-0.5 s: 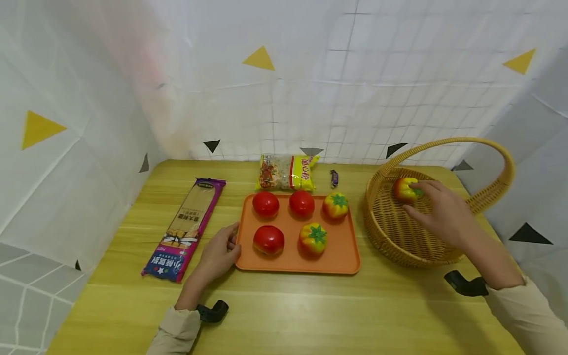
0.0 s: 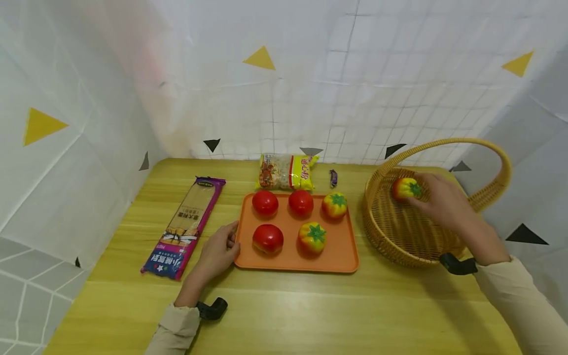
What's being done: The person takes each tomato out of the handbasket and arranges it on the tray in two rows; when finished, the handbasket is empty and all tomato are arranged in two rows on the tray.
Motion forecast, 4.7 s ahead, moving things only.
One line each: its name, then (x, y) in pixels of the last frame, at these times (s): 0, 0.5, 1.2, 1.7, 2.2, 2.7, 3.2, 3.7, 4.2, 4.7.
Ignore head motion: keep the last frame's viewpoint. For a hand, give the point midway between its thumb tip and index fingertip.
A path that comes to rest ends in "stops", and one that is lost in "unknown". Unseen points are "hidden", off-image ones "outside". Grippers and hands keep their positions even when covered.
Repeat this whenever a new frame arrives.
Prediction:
yellow-red tomato with green stem: (407, 189) (406, 190) (403, 188) (403, 190) (408, 190) (410, 197) (407, 203) (396, 213) (363, 229) (350, 233)
right hand: (416, 188) (413, 185) (405, 187) (405, 190) (409, 190) (411, 199) (409, 206) (397, 218) (364, 234) (352, 238)

